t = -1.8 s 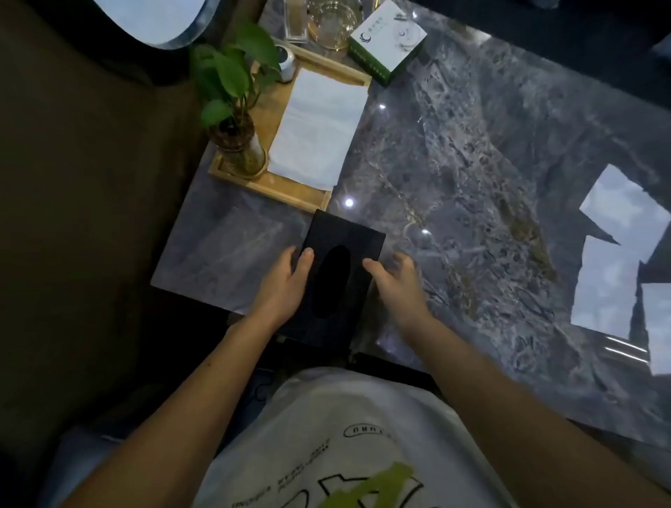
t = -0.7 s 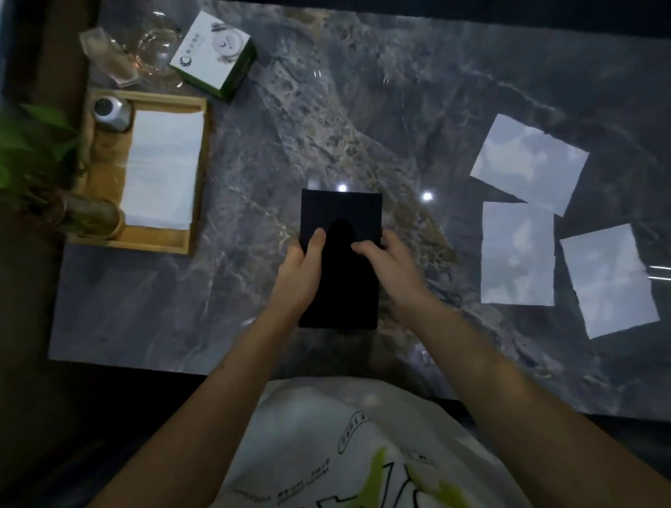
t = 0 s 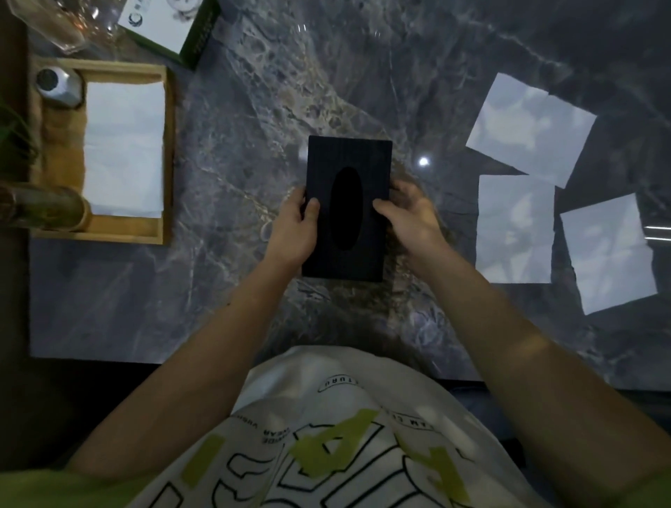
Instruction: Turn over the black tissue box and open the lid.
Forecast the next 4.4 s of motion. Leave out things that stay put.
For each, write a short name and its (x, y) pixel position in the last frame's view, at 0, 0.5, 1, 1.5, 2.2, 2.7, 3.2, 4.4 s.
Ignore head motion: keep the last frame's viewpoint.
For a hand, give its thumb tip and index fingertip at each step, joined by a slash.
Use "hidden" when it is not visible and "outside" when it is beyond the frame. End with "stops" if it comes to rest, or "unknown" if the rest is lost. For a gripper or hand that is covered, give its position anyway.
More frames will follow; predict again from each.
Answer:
black tissue box: (347, 207) (346, 208) (346, 209) (353, 209) (369, 198) (371, 199) (349, 204) (337, 220)
left hand: (315, 197)/(319, 190) (314, 201)/(313, 187) (315, 200)/(314, 186) (319, 192)/(329, 204) (339, 205)/(345, 183) (340, 196)/(342, 187) (345, 224)/(321, 190) (289, 213)/(304, 199)
right hand: (377, 201)/(385, 186) (372, 203)/(378, 205) (364, 207)/(374, 209) (375, 207)/(374, 208) (360, 198)/(391, 177) (390, 196)/(366, 195) (384, 193)/(377, 172) (307, 227)/(358, 158)

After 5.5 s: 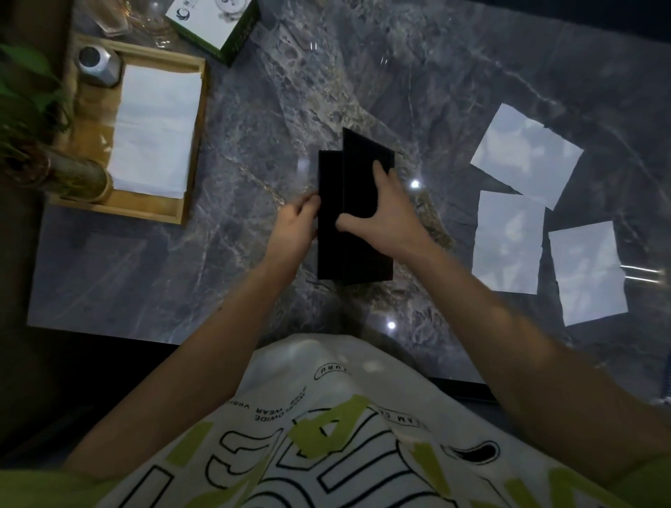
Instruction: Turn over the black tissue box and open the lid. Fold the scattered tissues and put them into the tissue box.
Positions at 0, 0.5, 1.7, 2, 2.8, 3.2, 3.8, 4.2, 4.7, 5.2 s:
black tissue box: (354, 209) (380, 214) (385, 216) stops
white tissue: (508, 242) (508, 242) (508, 242) (508, 242) (508, 242) (508, 242) (515, 246) (509, 242) (502, 251) (518, 258)
left hand: (320, 200)/(323, 192) (368, 241)/(331, 183) (378, 282)/(343, 193) (377, 282)/(343, 193) (408, 265)/(379, 210) (485, 273)/(481, 241) (515, 260)/(488, 240) (509, 252)/(491, 241) (509, 243)/(498, 242) (520, 247)/(509, 240)
right hand: (337, 218)/(375, 164) (426, 216)/(416, 180) (381, 250)/(395, 197) (381, 249)/(396, 196) (437, 245)/(461, 203) (516, 274)/(551, 247) (551, 253)/(553, 241) (549, 249)/(551, 238) (537, 249)/(534, 244) (556, 259)/(548, 258)

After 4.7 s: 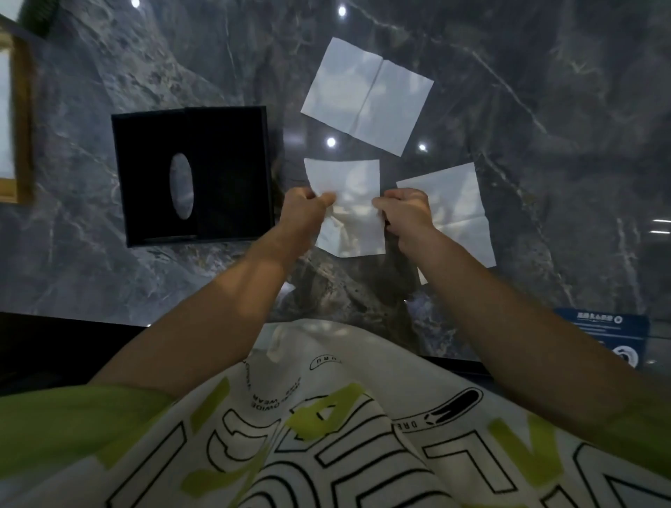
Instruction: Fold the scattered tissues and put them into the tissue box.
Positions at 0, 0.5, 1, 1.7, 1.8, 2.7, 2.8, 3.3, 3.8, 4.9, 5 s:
white tissue: (348, 207) (347, 213) (328, 223) (165, 218) (142, 220) (86, 196) (86, 199) (68, 190) (75, 193) (67, 225) (64, 224)
left hand: (333, 197)/(333, 197) (328, 199)/(328, 194) (298, 217)/(298, 198) (117, 210)/(114, 199) (98, 210)/(94, 199) (54, 196)/(41, 188) (54, 196)/(31, 190) (45, 193)/(6, 195) (41, 192)/(34, 184) (74, 224)/(82, 223) (73, 223)/(80, 223)
right hand: (373, 202)/(381, 197) (371, 210)/(370, 210) (361, 200)/(357, 193) (197, 208)/(187, 188) (180, 210)/(171, 190) (147, 189)/(87, 178) (145, 188)/(84, 177) (134, 178)/(105, 179) (132, 180)/(103, 185) (85, 201)/(75, 156) (86, 204)/(84, 162)

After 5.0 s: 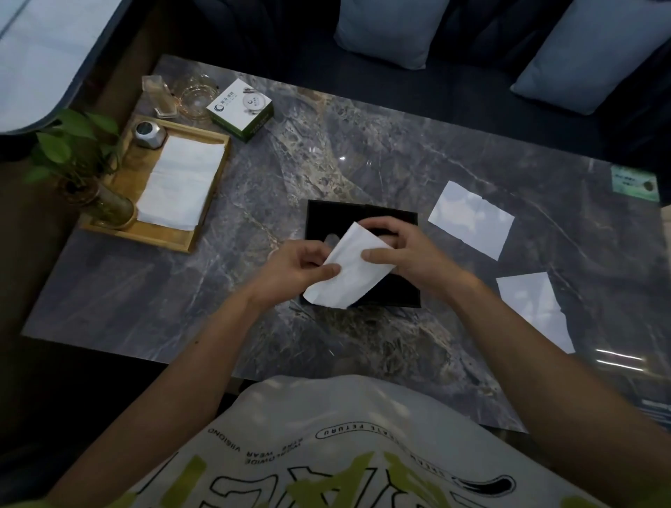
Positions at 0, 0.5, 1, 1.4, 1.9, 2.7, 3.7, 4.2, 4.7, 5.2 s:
white tissue: (349, 266) (346, 262) (340, 269) (337, 251) stops
left hand: (338, 268)/(338, 268) (325, 260)/(326, 262) (321, 261)/(312, 256) (315, 257)/(322, 251) (325, 267)/(321, 262) (326, 286)/(327, 269) (449, 290)/(445, 266) (538, 325)/(514, 305) (527, 319)/(503, 309) (523, 315)/(509, 316)
right hand: (362, 255)/(359, 227) (362, 269)/(363, 262) (359, 267)/(363, 258) (354, 252)/(346, 245) (344, 268)/(345, 264) (350, 276)/(346, 267) (466, 296)/(480, 266) (550, 302)/(556, 279) (556, 309)/(563, 299) (545, 321)/(548, 322)

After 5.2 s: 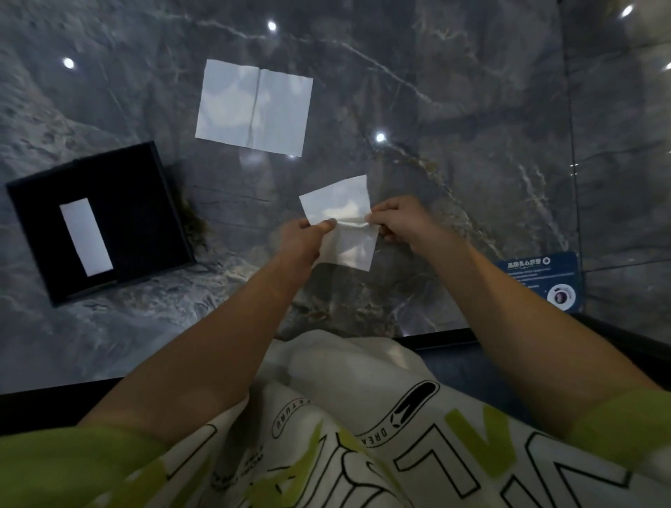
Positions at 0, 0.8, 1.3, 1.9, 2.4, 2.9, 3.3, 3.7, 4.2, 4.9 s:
white tissue: (343, 222) (281, 245) (129, 274) (41, 280) (15, 287) (8, 288) (7, 292) (19, 306) (46, 289) (70, 249)
left hand: (333, 223)/(326, 226) (245, 234)/(254, 228) (73, 271)/(71, 271) outside outside outside outside outside (3, 300)/outside (19, 260)/(30, 254)
right hand: (367, 218)/(369, 218) (306, 226)/(303, 217) (153, 251)/(146, 240) (53, 258)/(23, 250) (40, 268)/(11, 293) (49, 264)/outside (18, 277)/outside (6, 295)/outside (36, 284)/(42, 265) (65, 235)/(53, 215)

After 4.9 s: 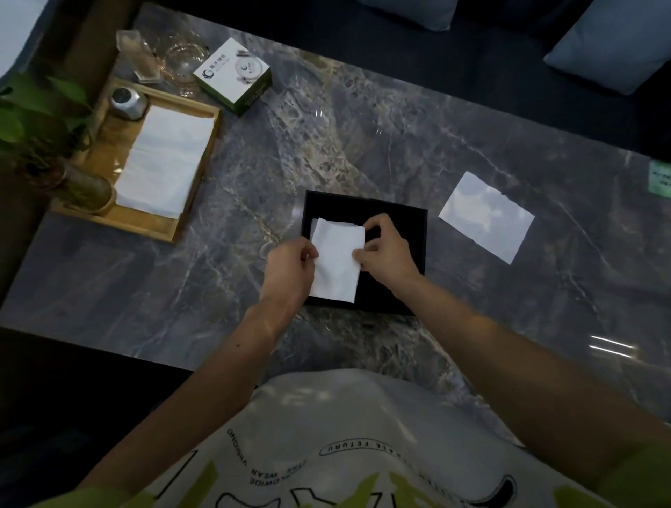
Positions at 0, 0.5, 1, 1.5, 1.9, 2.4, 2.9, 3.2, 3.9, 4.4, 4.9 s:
white tissue: (337, 261) (338, 249) (333, 246) (330, 247) (333, 249) (334, 251) (328, 252) stops
white tissue: (486, 217) (486, 217) (486, 217) (486, 217) (486, 217) (486, 217) (486, 217) (486, 217) (483, 216) (481, 231) (483, 245)
left hand: (306, 255)/(313, 252) (312, 262)/(314, 261) (320, 272)/(318, 263) (324, 280)/(322, 257) (326, 284)/(322, 261) (328, 282)/(329, 257) (394, 260)/(389, 225) (467, 247)/(455, 217) (496, 229)/(469, 231) (497, 236)/(488, 236) (492, 248)/(489, 249)
right hand: (357, 252)/(362, 234) (357, 246)/(349, 207) (348, 257)/(345, 247) (353, 268)/(349, 246) (349, 281)/(349, 270) (356, 275)/(350, 251) (419, 261)/(432, 228) (483, 240)/(500, 207) (504, 196)/(504, 184) (493, 216)/(493, 206) (499, 232)/(503, 233)

